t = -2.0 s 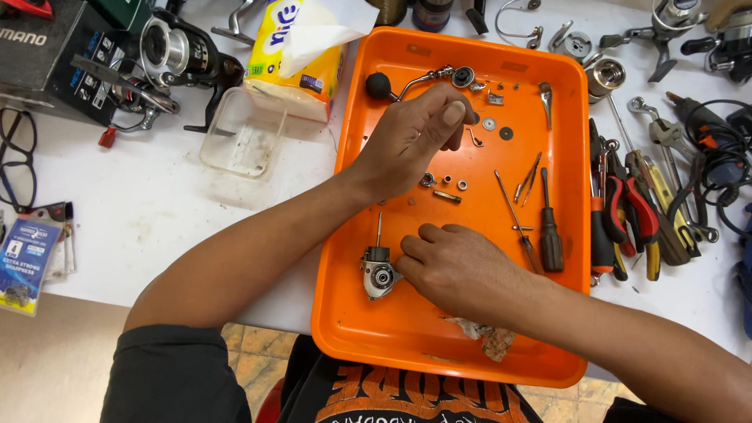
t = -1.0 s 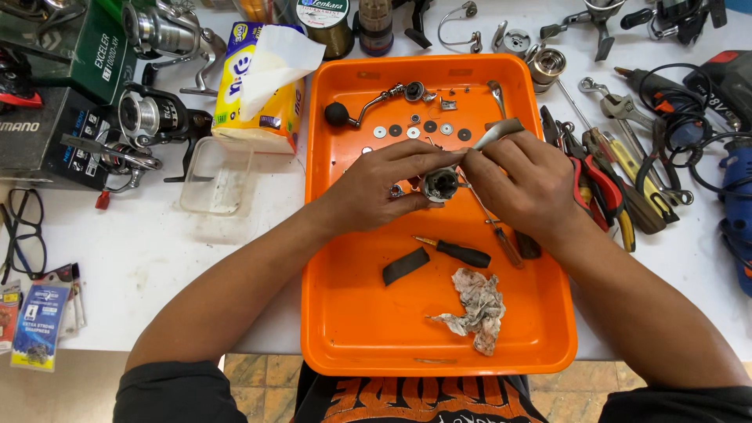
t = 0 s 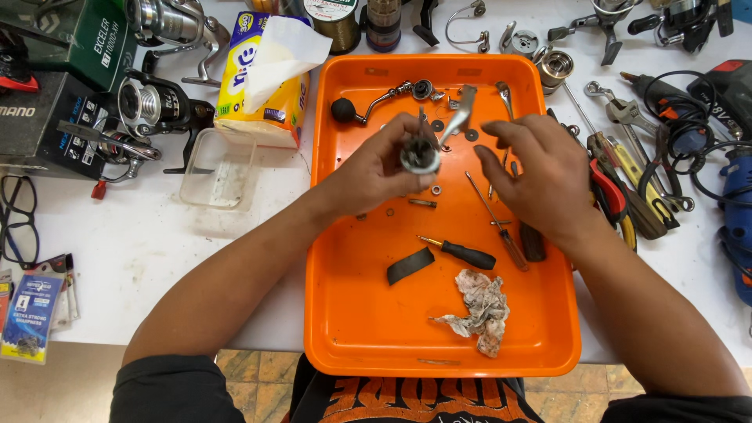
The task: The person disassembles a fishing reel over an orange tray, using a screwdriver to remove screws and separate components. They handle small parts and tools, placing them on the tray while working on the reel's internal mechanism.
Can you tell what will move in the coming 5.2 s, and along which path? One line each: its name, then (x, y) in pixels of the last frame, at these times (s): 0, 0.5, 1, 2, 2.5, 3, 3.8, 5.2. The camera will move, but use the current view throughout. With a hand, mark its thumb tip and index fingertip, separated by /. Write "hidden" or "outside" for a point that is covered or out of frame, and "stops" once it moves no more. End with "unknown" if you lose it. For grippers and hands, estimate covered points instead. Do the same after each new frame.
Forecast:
silver fishing reel body: (421, 154) (393, 141) (390, 143) (385, 147) (390, 139) (387, 143) stops
long screwdriver with clear handle: (498, 226) (498, 226) (491, 222) (504, 167) (502, 159) (502, 160) (500, 157) (494, 147)
left hand: (431, 180)/(437, 138) (372, 101)/(414, 130) (370, 103)/(414, 130) (370, 112)/(409, 133) (407, 153)/(419, 133) (417, 160)/(423, 135) (417, 155)/(415, 138) (420, 143)/(411, 140)
right hand: (477, 139)/(485, 125) (522, 233)/(536, 244) (509, 237)/(530, 266) (519, 178)/(522, 171) (523, 164)/(520, 163) (519, 164)/(520, 167) (508, 166)/(516, 157) (511, 146)/(524, 120)

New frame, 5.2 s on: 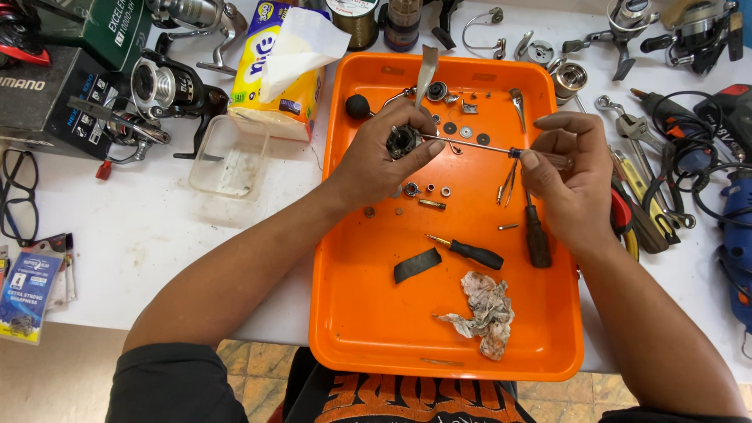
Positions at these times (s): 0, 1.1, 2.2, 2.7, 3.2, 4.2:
left hand: (440, 142)/(430, 139) (440, 158)/(437, 139) (442, 150)/(436, 143) stops
right hand: (529, 152)/(543, 127) (556, 143)/(540, 138) (537, 152)/(549, 134) (546, 146)/(541, 136) (540, 144)/(543, 131) (540, 151)/(549, 123)

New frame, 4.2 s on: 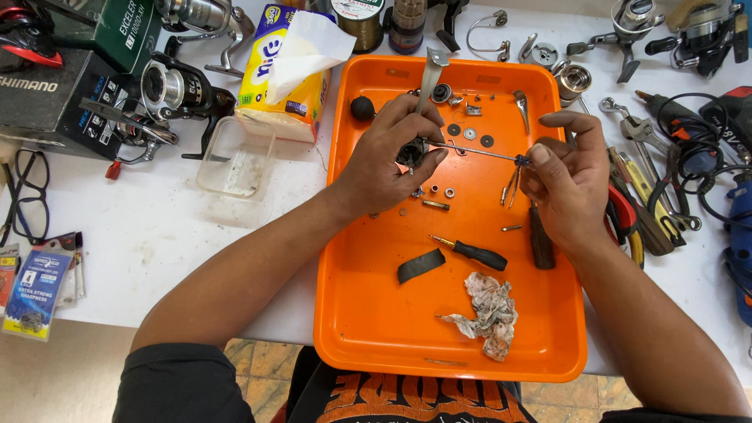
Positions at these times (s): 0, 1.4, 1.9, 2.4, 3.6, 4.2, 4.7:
right hand: (542, 152)/(552, 125) (542, 151)/(549, 124) (540, 147)/(548, 123) (533, 153)/(554, 117) (553, 144)/(537, 131) (543, 150)/(548, 125) (537, 151)/(558, 116)

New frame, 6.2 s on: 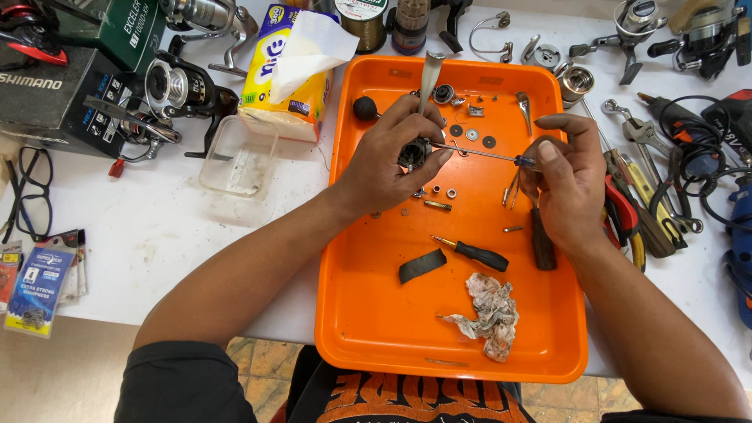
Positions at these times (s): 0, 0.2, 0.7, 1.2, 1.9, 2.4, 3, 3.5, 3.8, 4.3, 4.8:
silver fishing reel body: (414, 154) (414, 154) (407, 144) (444, 181) (448, 188) (402, 121) (394, 127) (388, 139) (397, 137) (406, 141) (407, 141)
long screwdriver with clear handle: (517, 160) (517, 160) (547, 131) (508, 169) (495, 187) (483, 197) (343, 260) (471, 181) (485, 180) (488, 186) (494, 191)
left hand: (447, 148)/(440, 143) (448, 148)/(439, 143) (444, 146)/(435, 134) (469, 202)/(470, 163) (471, 214)/(476, 168) (423, 124)/(430, 102) (407, 114)/(423, 102) (395, 121)/(418, 120) (400, 108)/(428, 112) (413, 120)/(440, 118) (439, 144)/(428, 149)
right hand: (547, 151)/(547, 124) (532, 159)/(554, 124) (566, 132)/(547, 114) (477, 191)/(484, 173) (472, 184)/(476, 176) (465, 212)/(467, 203) (348, 254)/(345, 251) (473, 193)/(479, 173) (489, 188)/(484, 176) (491, 188)/(483, 179) (493, 199)/(485, 179)

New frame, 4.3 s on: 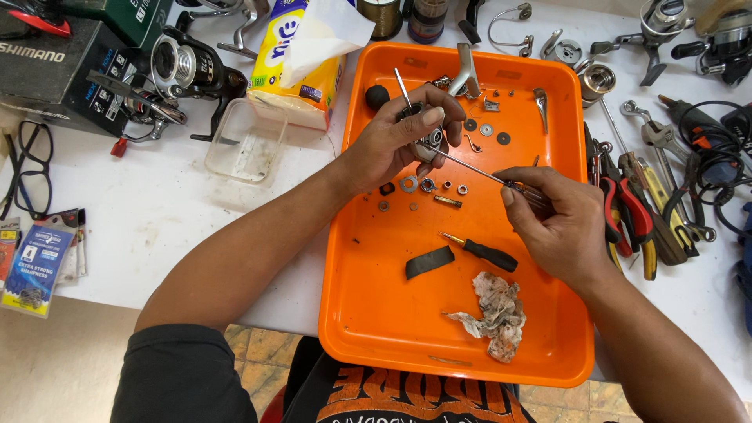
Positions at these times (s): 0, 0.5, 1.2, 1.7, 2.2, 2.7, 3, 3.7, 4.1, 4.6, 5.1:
silver fishing reel body: (425, 133) (426, 133) (426, 132) (441, 147) stops
long screwdriver with clear handle: (506, 183) (513, 189) (519, 184) (545, 171) stops
left hand: (435, 111)/(462, 111) (461, 137)/(446, 143) (451, 141)/(451, 139) (464, 176)/(466, 149) (464, 169)/(466, 146) stops
right hand: (510, 186)/(502, 176) (513, 198)/(505, 176) (531, 189)/(536, 162) (587, 150)/(571, 139) (575, 156)/(567, 136) (563, 165)/(576, 129) (564, 166)/(580, 128) (571, 158)/(578, 132) (568, 160)/(584, 128) (565, 169)/(583, 127) (592, 153)/(571, 134)

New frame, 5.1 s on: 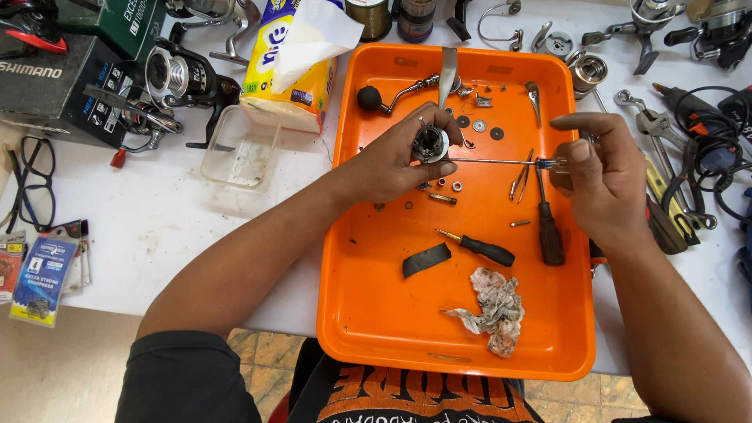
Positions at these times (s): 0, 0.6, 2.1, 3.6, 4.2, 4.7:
right hand: (580, 144)/(560, 127) (552, 159)/(569, 121) (562, 154)/(567, 120) (562, 147)/(562, 127) (564, 147)/(562, 122) (572, 133)/(549, 131)

